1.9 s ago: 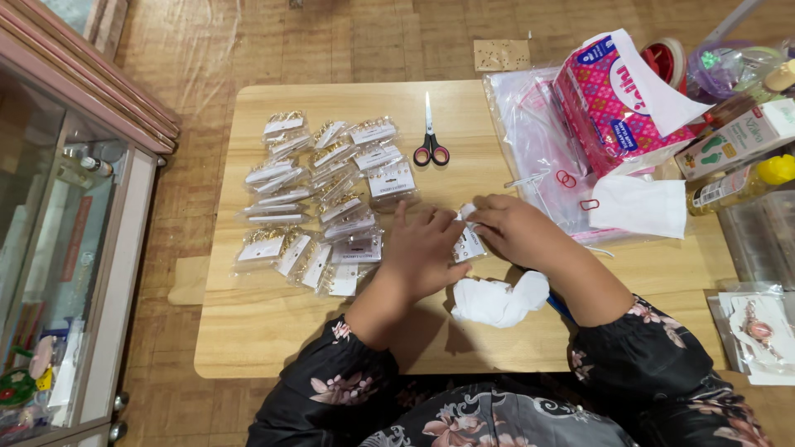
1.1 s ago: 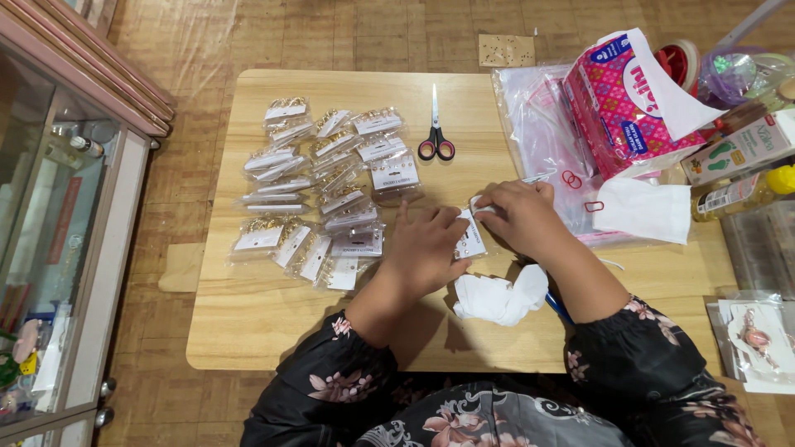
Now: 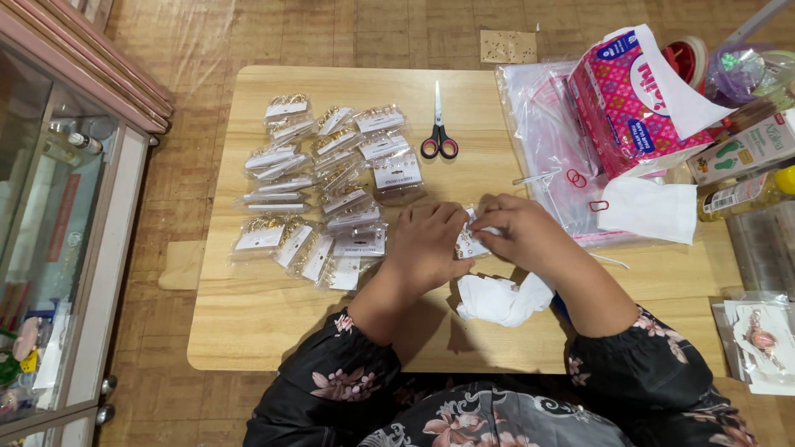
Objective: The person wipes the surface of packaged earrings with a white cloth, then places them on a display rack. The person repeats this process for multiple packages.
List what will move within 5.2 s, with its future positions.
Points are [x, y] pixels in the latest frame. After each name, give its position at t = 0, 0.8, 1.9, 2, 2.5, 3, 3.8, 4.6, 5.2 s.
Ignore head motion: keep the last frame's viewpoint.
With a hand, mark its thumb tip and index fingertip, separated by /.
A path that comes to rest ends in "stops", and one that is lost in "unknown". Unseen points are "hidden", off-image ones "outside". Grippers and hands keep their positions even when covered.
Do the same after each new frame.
clear packet of earrings on a white card: [467, 238] [465, 239] [461, 233] [461, 233] [453, 227] [454, 236] [446, 242] [455, 232] [455, 230]
small crumpled white wipe: [486, 230] [478, 239] [492, 210] [479, 216] [505, 195] [497, 224] [438, 224] [469, 207] [486, 249]
left hand: [469, 265]/[463, 216] [468, 263]/[463, 218] [493, 307]/[494, 285] [490, 302]/[493, 279] [466, 268]/[463, 256] [460, 276]/[464, 243] [462, 286]/[462, 251] [463, 281]/[466, 238] [464, 278]/[465, 239]
right hand: [475, 238]/[471, 227] [470, 252]/[470, 245] [494, 216]/[489, 200] [488, 225]/[474, 208] [511, 202]/[494, 183] [504, 231]/[488, 218] [457, 232]/[448, 222] [475, 216]/[467, 208] [494, 254]/[491, 249]

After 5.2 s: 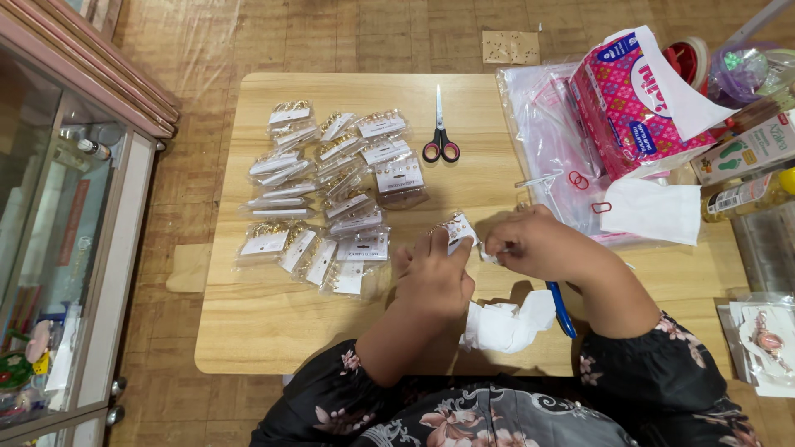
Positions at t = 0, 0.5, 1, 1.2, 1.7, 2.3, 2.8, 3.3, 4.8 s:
clear packet of earrings on a white card: [456, 232] [462, 243] [456, 242] [456, 237] [477, 276] [462, 268] [465, 263] [464, 265] [453, 258]
small crumpled white wipe: [487, 251] [481, 237] [529, 191] [549, 184] [540, 188] [440, 238] [469, 233] [457, 252] hidden
left hand: [465, 281]/[466, 241] [475, 242]/[476, 205] [462, 262]/[463, 239] [454, 286]/[467, 266] [455, 250]/[446, 248] [427, 267]/[428, 257] [420, 277]/[427, 254] [422, 275]/[427, 261] [424, 278]/[427, 262]
right hand: [495, 256]/[492, 251] [493, 237]/[488, 228] [541, 200]/[530, 183] [563, 181]/[558, 164] [556, 187]/[546, 173] [463, 254]/[439, 242] [485, 244]/[464, 242] [470, 262]/[458, 260] [456, 299]/[441, 300]

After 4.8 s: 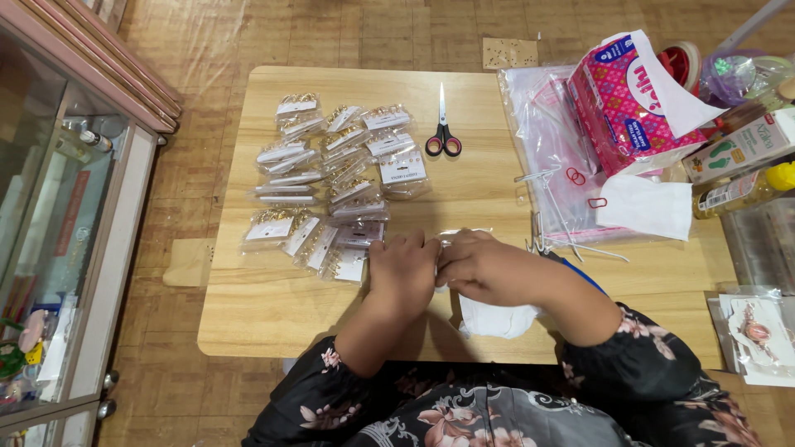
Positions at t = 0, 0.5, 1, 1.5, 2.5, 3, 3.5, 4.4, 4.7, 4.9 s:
clear packet of earrings on a white card: [457, 248] [469, 249] [473, 251] [491, 232] [467, 175] [484, 198] [478, 207] [467, 197] [473, 203] [478, 206]
larger white tissue cloth: [498, 317] [498, 317] [501, 322] [565, 198] [550, 172] [517, 213] [533, 186] [486, 206] [493, 254] [480, 203]
left hand: [428, 267]/[432, 253] [422, 271]/[429, 255] [456, 258]/[429, 250] [479, 257]/[455, 241] [468, 210]/[470, 196] [468, 221]/[462, 171] [470, 209]/[477, 174] [462, 202]/[471, 167] [456, 198]/[469, 167] [477, 231]/[490, 174]
right hand: [460, 287]/[446, 287] [499, 256]/[490, 248] [513, 324]/[504, 308] [590, 180]/[577, 170] [611, 147]/[554, 138] [518, 201]/[515, 167] [544, 197]/[538, 168] [490, 217]/[487, 191] [501, 251]/[484, 247] [488, 232]/[476, 209]

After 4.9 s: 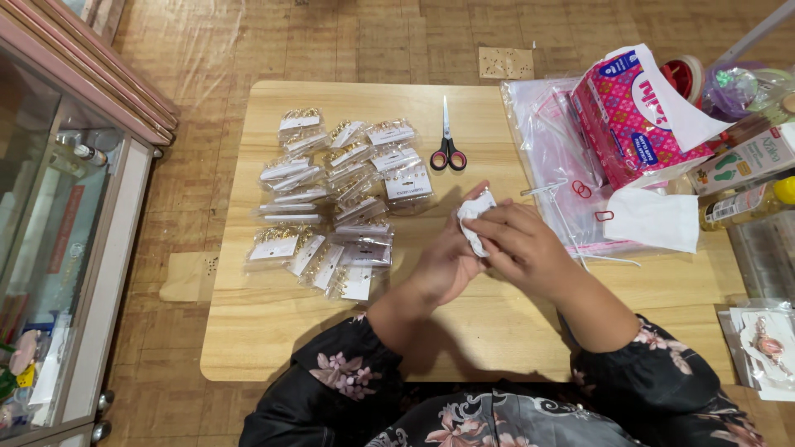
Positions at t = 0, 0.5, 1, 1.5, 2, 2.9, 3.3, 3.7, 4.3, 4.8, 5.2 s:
clear packet of earrings on a white card: [473, 220] [462, 210] [476, 229] [465, 216] [450, 197] [450, 204] [476, 223] [484, 234] [468, 204] [488, 202] [503, 211]
larger white tissue cloth: [476, 217] [482, 258] [493, 196] [486, 198] [463, 233] [492, 194] [508, 194] [511, 199] [482, 235] [526, 210] [536, 212]
left hand: [473, 245]/[485, 187] [447, 219]/[461, 176] [465, 235]/[484, 201] [451, 225]/[465, 184] [439, 212]/[446, 166] [440, 219]/[443, 169] [464, 235]/[479, 193] [479, 240]/[488, 205] [453, 205]/[476, 176] [475, 194]/[497, 166] [486, 203]/[481, 182]
right hand: [484, 246]/[472, 225] [493, 273]/[477, 265] [508, 220]/[489, 196] [506, 230]/[486, 204] [476, 251]/[460, 234] [505, 218]/[488, 194] [527, 210]/[511, 182] [523, 217]/[508, 188] [492, 247]/[478, 228] [551, 183]/[533, 179] [535, 193]/[525, 189]

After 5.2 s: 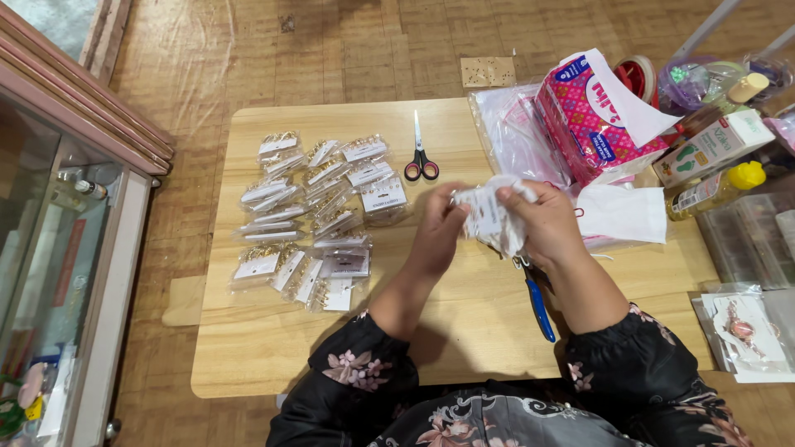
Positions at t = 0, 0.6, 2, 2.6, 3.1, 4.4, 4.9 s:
clear packet of earrings on a white card: [478, 212] [457, 208] [433, 198] [435, 200] stops
small crumpled white wipe: hidden hidden hidden hidden hidden [493, 233] [500, 200]
larger white tissue cloth: [508, 211] [489, 209] [456, 217] [486, 209] [494, 228] [463, 286] [463, 286]
left hand: [461, 205]/[458, 186] [424, 190]/[458, 168] [394, 186]/[422, 155] [400, 189]/[428, 160] [408, 193]/[436, 165] [404, 191]/[433, 159] [408, 193]/[440, 163]
right hand: [505, 193]/[496, 190] [499, 208]/[485, 187] [474, 243]/[454, 227] [500, 198]/[493, 187] [500, 197]/[494, 190] [498, 252]/[501, 235] [510, 204]/[516, 181]

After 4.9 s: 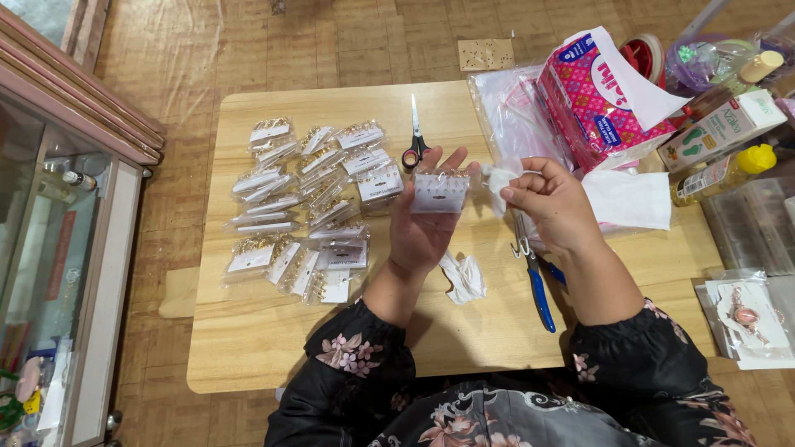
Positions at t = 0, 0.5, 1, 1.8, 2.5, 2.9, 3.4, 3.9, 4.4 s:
clear packet of earrings on a white card: [440, 192] [450, 198] [463, 202] [465, 205] [437, 192] [455, 202] [469, 207] [463, 207] [452, 202]
larger white tissue cloth: [463, 278] [463, 278] [463, 278] [463, 278] [492, 185] [484, 203] [485, 203] [487, 210] [491, 215]
left hand: [406, 183]/[439, 149] [424, 188]/[455, 159] [436, 194]/[469, 166] [435, 192]/[469, 168] [402, 182]/[433, 153] [424, 191]/[457, 163] [446, 201]/[477, 175] [434, 194]/[468, 168] [419, 186]/[450, 162]
right hand: [513, 191]/[519, 167] [496, 202]/[497, 171] [498, 193]/[499, 177] [508, 190]/[510, 174] [497, 205]/[509, 211] [510, 202]/[502, 178] [500, 198]/[506, 179] [496, 200]/[499, 179] [503, 203]/[499, 185]

